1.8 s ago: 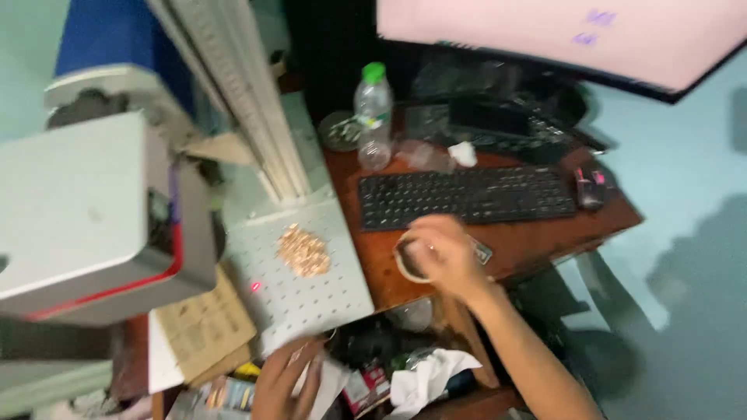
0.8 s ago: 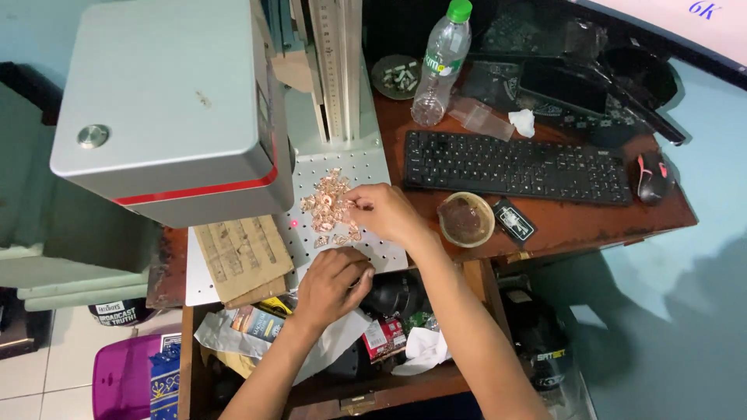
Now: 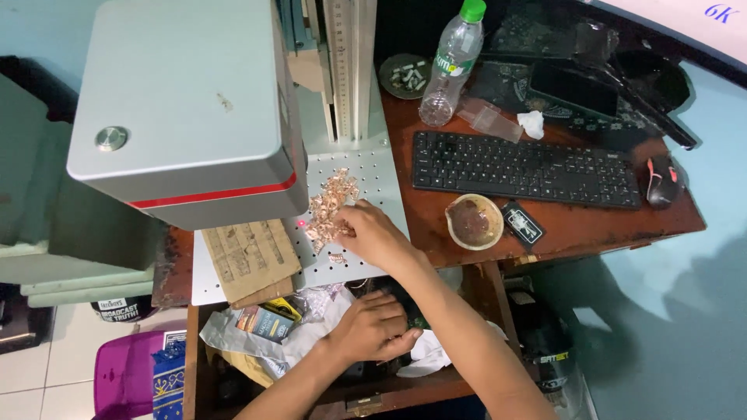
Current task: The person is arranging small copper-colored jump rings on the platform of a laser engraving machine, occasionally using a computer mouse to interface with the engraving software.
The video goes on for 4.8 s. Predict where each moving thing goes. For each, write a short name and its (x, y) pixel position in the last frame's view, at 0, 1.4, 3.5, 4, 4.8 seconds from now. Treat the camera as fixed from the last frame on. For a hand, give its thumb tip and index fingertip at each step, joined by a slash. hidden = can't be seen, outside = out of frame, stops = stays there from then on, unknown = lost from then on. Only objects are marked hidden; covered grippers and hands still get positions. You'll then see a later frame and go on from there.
pile of copper-colored jump rings: (329, 210) (319, 226) (323, 236) stops
left hand: (419, 329)/(393, 332) (425, 355)/(406, 358) unknown
right hand: (339, 238)/(335, 222) (310, 259)/(302, 196) (365, 217)/(362, 214) (367, 233)/(363, 220) (370, 205)/(370, 201)

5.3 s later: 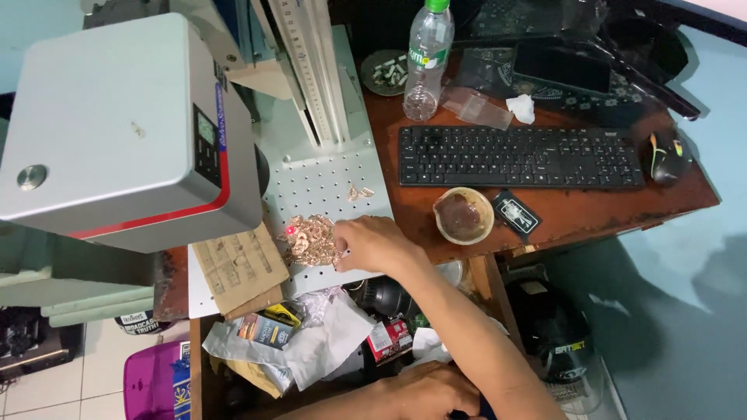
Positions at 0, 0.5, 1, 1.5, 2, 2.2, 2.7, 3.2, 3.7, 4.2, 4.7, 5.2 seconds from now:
left hand: outside outside outside outside outside outside outside (451, 418)/outside outside/(454, 419) stops
right hand: (341, 268)/(343, 253) (344, 257)/(343, 247) (366, 199)/(365, 199) (338, 236)/(336, 229) (364, 198)/(364, 197) (357, 207)/(356, 195) (349, 237)/(349, 236) (367, 209)/(364, 210) (334, 229)/(326, 221) (358, 208)/(353, 206) (327, 272)/(343, 257) (352, 216)/(361, 221)

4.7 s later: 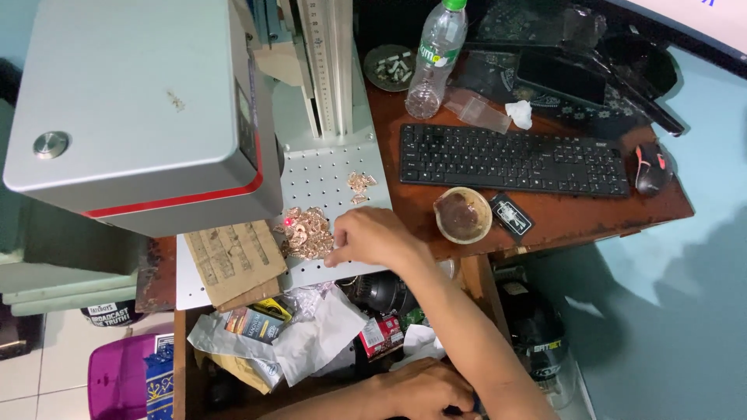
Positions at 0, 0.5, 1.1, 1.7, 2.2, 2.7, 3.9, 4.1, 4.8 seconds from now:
left hand: (475, 419)/(453, 415) outside/(449, 417) outside/(453, 418) (454, 419)/(457, 419) outside/(451, 418) outside/(449, 416) (480, 418)/(450, 416) stops
right hand: (328, 265)/(344, 250) (353, 209)/(362, 214) (328, 249)/(321, 246) (362, 191)/(352, 188) (340, 225)/(331, 218) (349, 226)/(344, 223) (330, 243)/(327, 235) (334, 242)/(330, 238) (354, 205)/(346, 193)

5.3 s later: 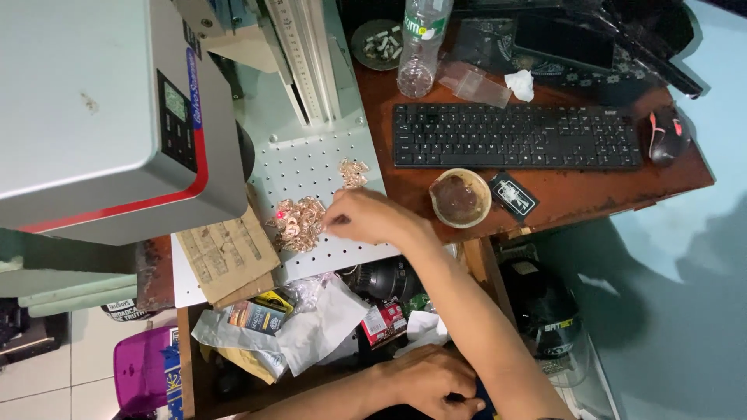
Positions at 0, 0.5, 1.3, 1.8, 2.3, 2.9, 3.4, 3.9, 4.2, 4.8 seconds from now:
small bunch of copper-colored jump rings: (353, 174) (353, 174) (353, 174) (353, 174) (349, 185) (352, 176) (354, 169) (354, 169) (354, 169) (346, 190)
left hand: (481, 404)/(450, 397) (480, 405)/(451, 396) (491, 405)/(455, 399) (482, 406)/(461, 400) (487, 401)/(457, 401) (486, 400)/(453, 402) (492, 388)/(450, 389) stops
right hand: (331, 230)/(327, 230) (331, 196)/(322, 187) (318, 208)/(309, 206) (312, 204)/(303, 197) (353, 175)/(344, 168) (334, 199)/(326, 190) (323, 216)/(320, 219) (330, 220)/(320, 209) (336, 213)/(332, 216) (339, 183)/(339, 183)

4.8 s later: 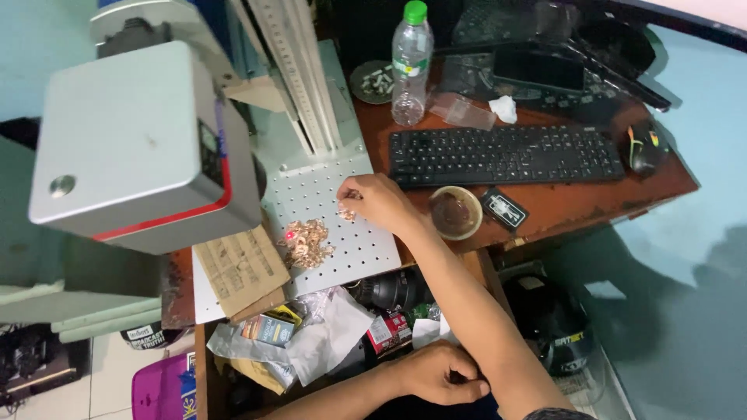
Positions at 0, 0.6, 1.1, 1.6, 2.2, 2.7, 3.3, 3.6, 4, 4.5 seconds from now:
small bunch of copper-colored jump rings: (348, 208) (353, 194) (344, 208) (349, 187) (349, 187) (342, 209) (351, 191) (351, 191) (351, 191) (343, 206)
right hand: (342, 202)/(342, 202) (324, 260)/(329, 252) (344, 205)/(342, 204) (322, 238)/(312, 225) (323, 217)/(317, 213) (337, 210)/(341, 205) (310, 246)/(305, 239) (311, 237)/(306, 238) (317, 222)/(321, 225) (342, 207)/(349, 199)

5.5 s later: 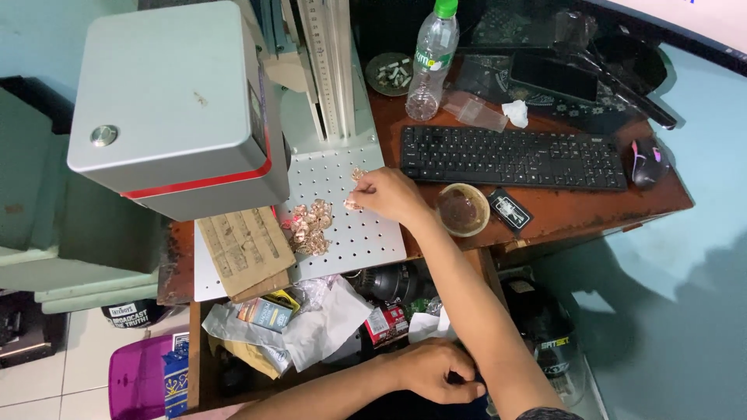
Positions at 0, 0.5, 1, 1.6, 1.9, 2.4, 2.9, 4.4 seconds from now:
small bunch of copper-colored jump rings: (354, 192) (364, 179) (364, 179) (357, 190) (355, 197) (362, 173) (352, 199) (363, 178)
left hand: (481, 390)/(449, 387) (483, 390)/(451, 390) (483, 391)/(451, 391) (328, 229)/(331, 214) (327, 227)/(331, 219) (324, 201)/(325, 198) (324, 219)/(330, 206) (319, 215)/(321, 207)
right hand: (349, 198)/(356, 203) (331, 227)/(321, 218) (324, 219)/(317, 215) (365, 193)/(366, 190) (349, 195)/(351, 190) (328, 214)/(322, 200) (354, 187)/(353, 185) (350, 218)/(347, 224)

